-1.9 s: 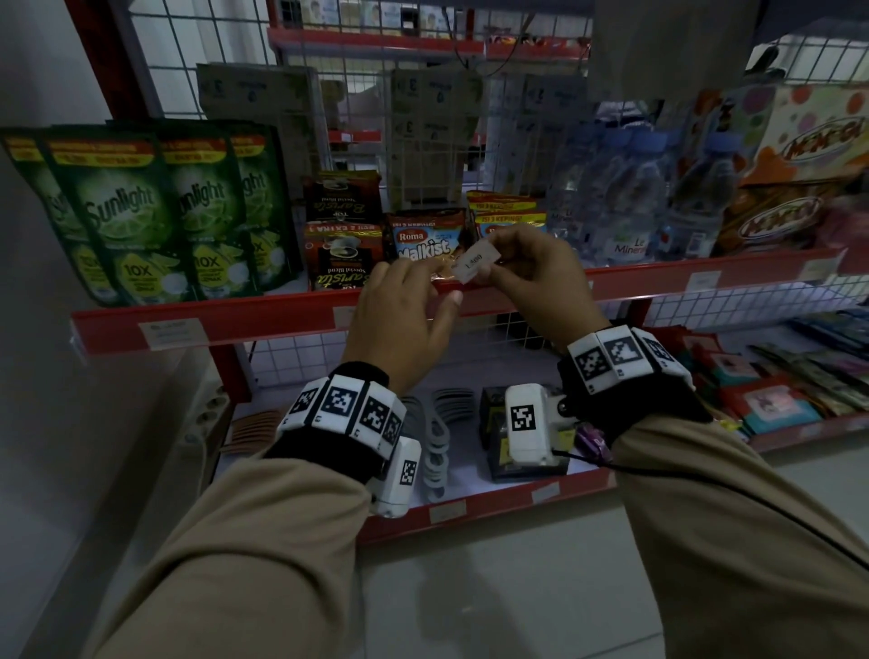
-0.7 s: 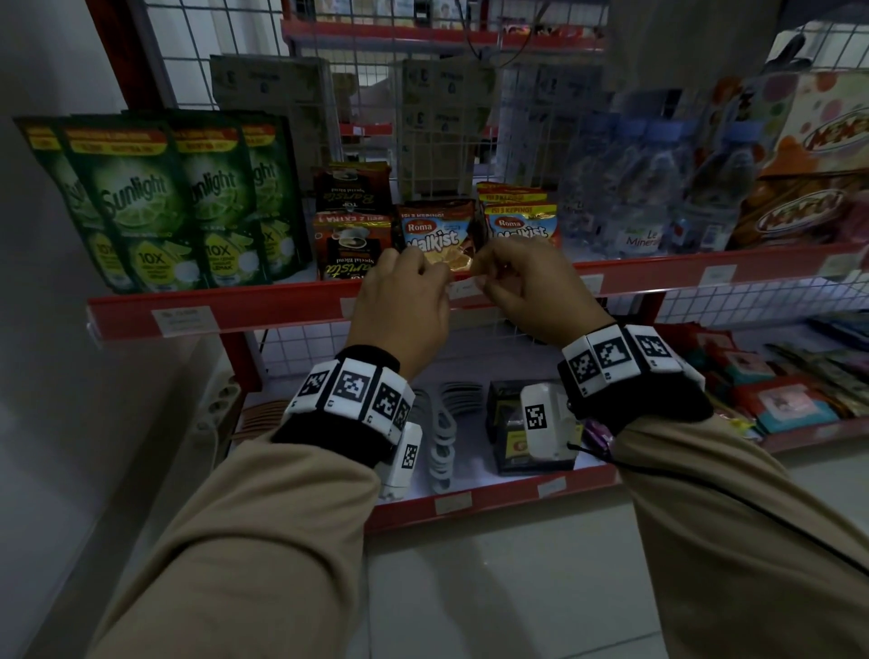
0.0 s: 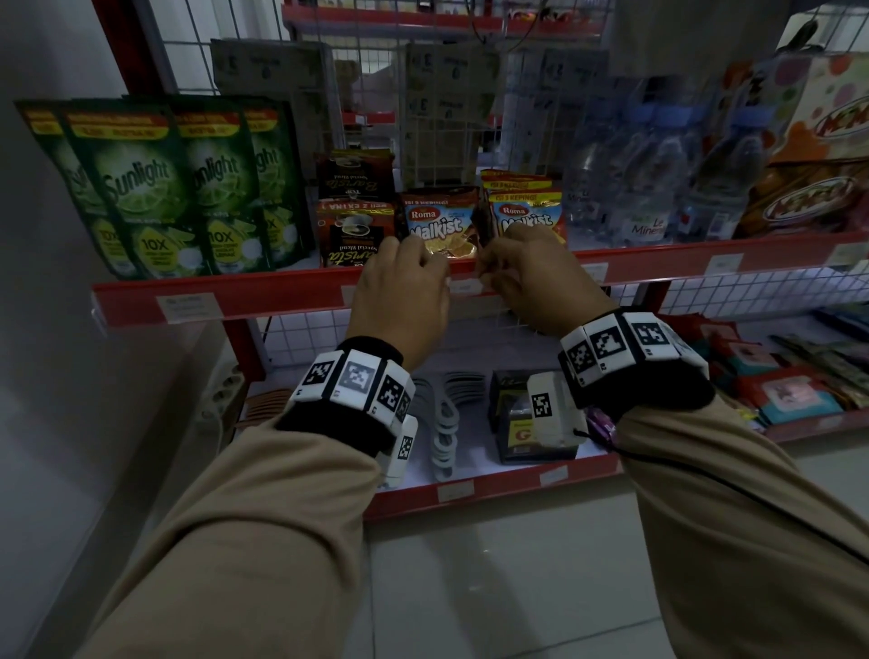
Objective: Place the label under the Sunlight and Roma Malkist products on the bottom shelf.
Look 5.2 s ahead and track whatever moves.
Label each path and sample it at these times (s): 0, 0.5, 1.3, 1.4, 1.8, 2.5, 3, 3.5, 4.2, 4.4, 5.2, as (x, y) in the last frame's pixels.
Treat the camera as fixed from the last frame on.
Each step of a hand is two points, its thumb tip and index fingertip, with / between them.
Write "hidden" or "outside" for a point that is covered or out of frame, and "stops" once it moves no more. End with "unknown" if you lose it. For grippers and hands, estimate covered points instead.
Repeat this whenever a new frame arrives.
white price label: (456, 490) (456, 490) (456, 490) (456, 490) (456, 490) (455, 480) (454, 472) (449, 477) (447, 490) (453, 495) (450, 496)
left hand: (440, 278)/(432, 271) (438, 332)/(435, 275) (433, 528)/(443, 485) (432, 528)/(441, 486) (434, 534)/(442, 490) (437, 530)/(442, 493) (440, 501)/(433, 474) (436, 488)/(432, 489) (436, 496)/(433, 489) (434, 495)/(430, 496) (428, 501)/(429, 491)
right hand: (485, 276)/(480, 269) (497, 295)/(491, 270) (490, 529)/(476, 490) (489, 533)/(474, 489) (478, 510)/(475, 486) (471, 508)/(460, 487) (472, 472)/(468, 466) (454, 487)/(456, 472) (468, 483)/(462, 478) (473, 499)/(469, 488) (482, 493)/(472, 484)

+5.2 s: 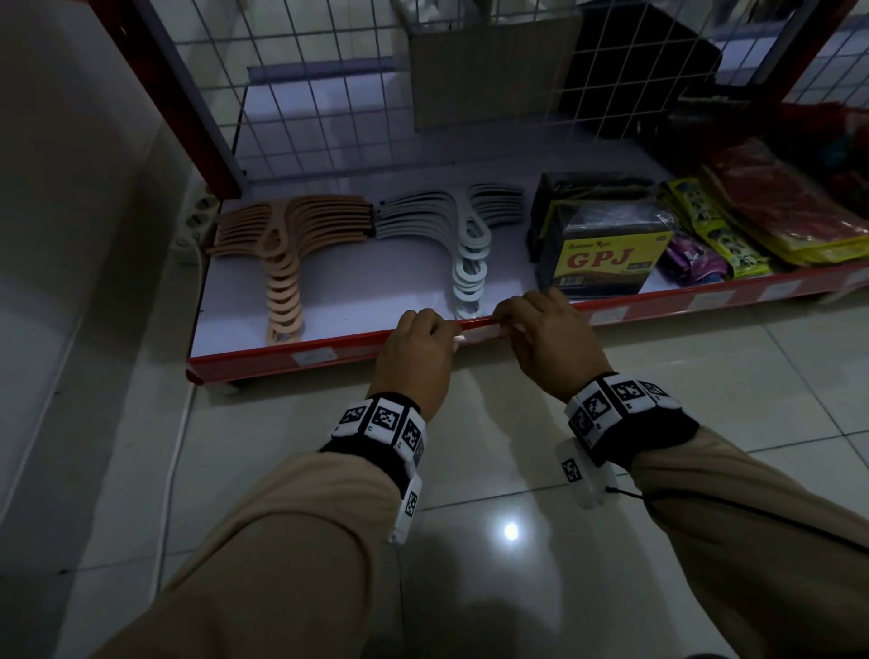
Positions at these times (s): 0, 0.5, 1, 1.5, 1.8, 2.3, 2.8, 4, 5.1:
white price label: (314, 356) (314, 356) (314, 356) (314, 356) (309, 349) (302, 337) (304, 342) (287, 361) (294, 361)
left hand: (449, 340)/(450, 328) (386, 363)/(401, 329) (287, 406)/(292, 354) (281, 413)/(289, 364) (284, 390)/(287, 347) (286, 359)/(281, 354) (284, 362)/(283, 356) (256, 362)/(257, 352) (274, 379)/(269, 350)
right hand: (517, 332)/(504, 322) (471, 357)/(456, 332) (369, 375)/(359, 344) (329, 375)/(321, 355) (327, 355)/(320, 347) (307, 353)/(311, 337) (298, 354)/(292, 326) (307, 353)/(306, 345) (374, 364)/(369, 340)

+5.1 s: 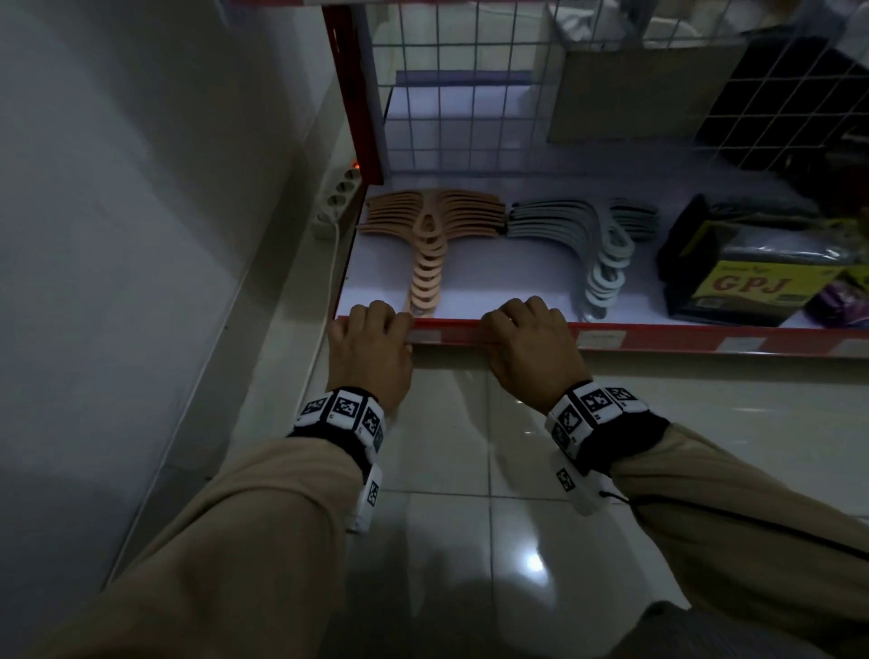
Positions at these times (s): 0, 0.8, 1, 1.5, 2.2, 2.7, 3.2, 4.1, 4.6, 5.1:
white price label: (741, 345) (741, 345) (741, 345) (741, 345) (739, 334) (737, 325) (748, 328) (730, 347) stops
left hand: (410, 347)/(409, 321) (657, 382)/(673, 337) (662, 385)/(676, 338) (695, 377)/(711, 338) (701, 384)/(721, 339) (734, 337)/(708, 319) (717, 350)/(711, 331) (712, 363)/(705, 338) (708, 369)/(707, 334) (735, 344)/(731, 304)
right hand: (502, 350)/(499, 328) (737, 394)/(742, 340) (737, 395)/(744, 341) (745, 370)/(755, 349) (745, 365)/(749, 347) (755, 333)/(762, 313) (789, 332)/(778, 323) (763, 348)/(756, 344) (763, 365)/(764, 339) (794, 334)/(798, 302)

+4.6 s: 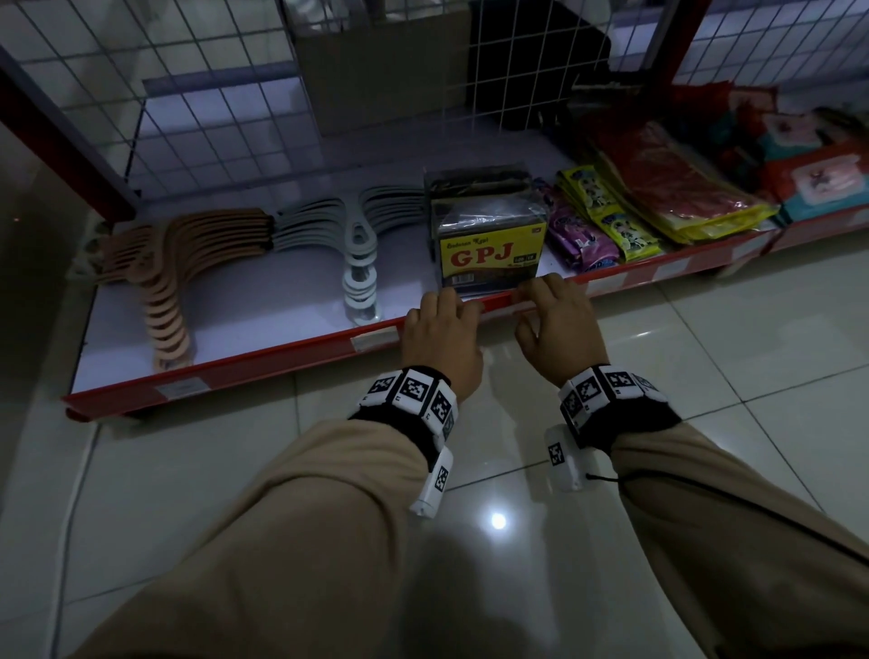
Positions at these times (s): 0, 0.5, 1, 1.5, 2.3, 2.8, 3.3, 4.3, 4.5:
left hand: (476, 343)/(471, 308) (462, 322)/(461, 281) outside outside outside outside outside outside outside
right hand: (524, 325)/(522, 299) (524, 295)/(523, 262) (466, 13)/outside outside outside outside outside outside outside

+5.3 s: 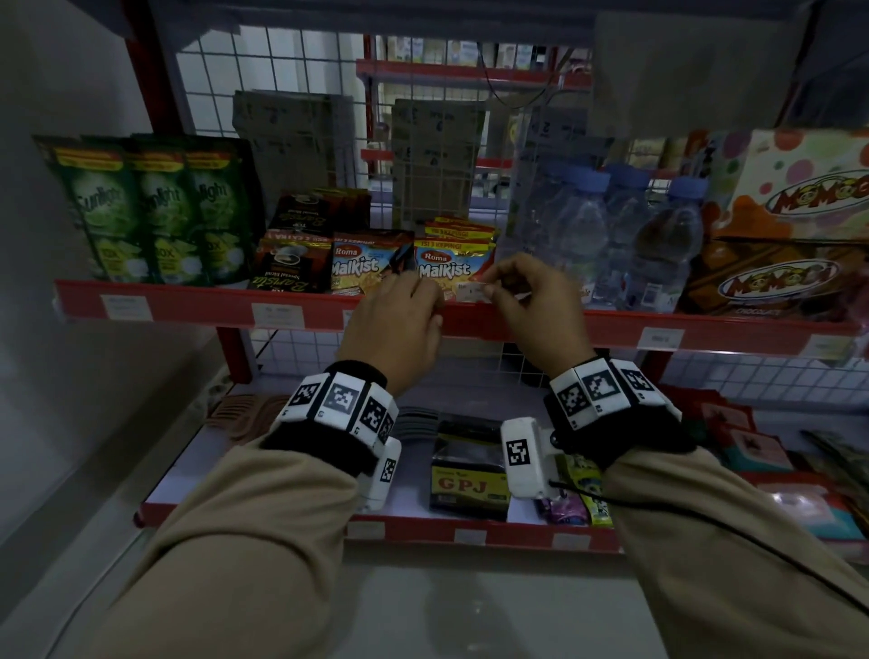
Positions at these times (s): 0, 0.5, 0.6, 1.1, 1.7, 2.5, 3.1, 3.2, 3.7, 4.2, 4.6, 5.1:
white price label: (471, 292) (458, 310) (459, 311) (463, 321) stops
white price label: (660, 338) (660, 338) (660, 338) (660, 338) (660, 338) (660, 338) (660, 338) (660, 338) (673, 307) (639, 315) (625, 317) (618, 326)
left hand: (439, 313)/(437, 300) (437, 313)/(435, 301) (437, 310)/(435, 300) (440, 311)/(432, 309) (440, 311)/(431, 307) (510, 336)/(506, 302) (601, 366)/(608, 320) (604, 365)/(612, 319) (626, 344)/(618, 317) (624, 322)/(609, 321) (611, 328)/(601, 308) (607, 329)/(597, 318)
right hand: (489, 286)/(486, 283) (469, 306)/(470, 302) (470, 315)/(471, 305) (479, 317)/(475, 307) (476, 319)/(475, 315) (621, 341)/(629, 321) (677, 343)/(675, 324) (677, 342)/(671, 326) (687, 312)/(693, 300) (647, 316)/(643, 301) (649, 311)/(642, 307) (637, 318)/(633, 313)

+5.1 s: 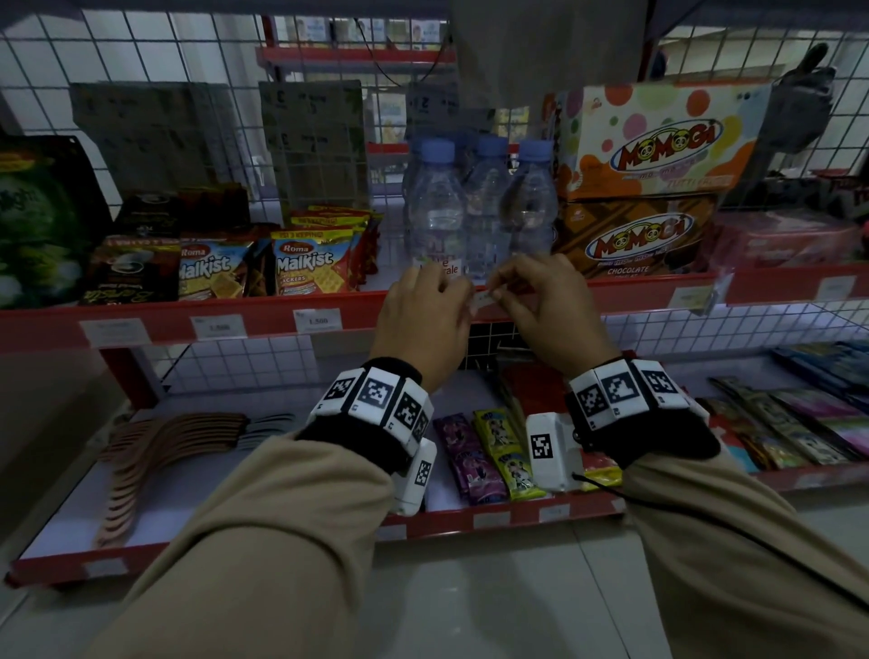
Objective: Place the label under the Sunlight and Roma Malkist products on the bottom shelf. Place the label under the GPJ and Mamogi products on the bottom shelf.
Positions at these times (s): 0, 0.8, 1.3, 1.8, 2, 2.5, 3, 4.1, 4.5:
white price label: (492, 519) (492, 519) (492, 519) (492, 519) (492, 519) (492, 519) (492, 519) (488, 522) (488, 501)
left hand: (468, 306)/(460, 296) (466, 302)/(459, 301) (467, 302)/(463, 293) (468, 336)/(457, 298) (476, 377)/(464, 326) (474, 540)/(482, 502) (470, 546)/(478, 505) (474, 550)/(475, 510) (482, 513)/(472, 502)
right hand: (495, 291)/(491, 287) (507, 304)/(507, 299) (505, 306)/(509, 299) (522, 328)/(521, 289) (530, 367)/(529, 330) (532, 552)/(522, 520) (525, 562)/(509, 516) (508, 524)/(504, 517) (493, 515)/(496, 498)

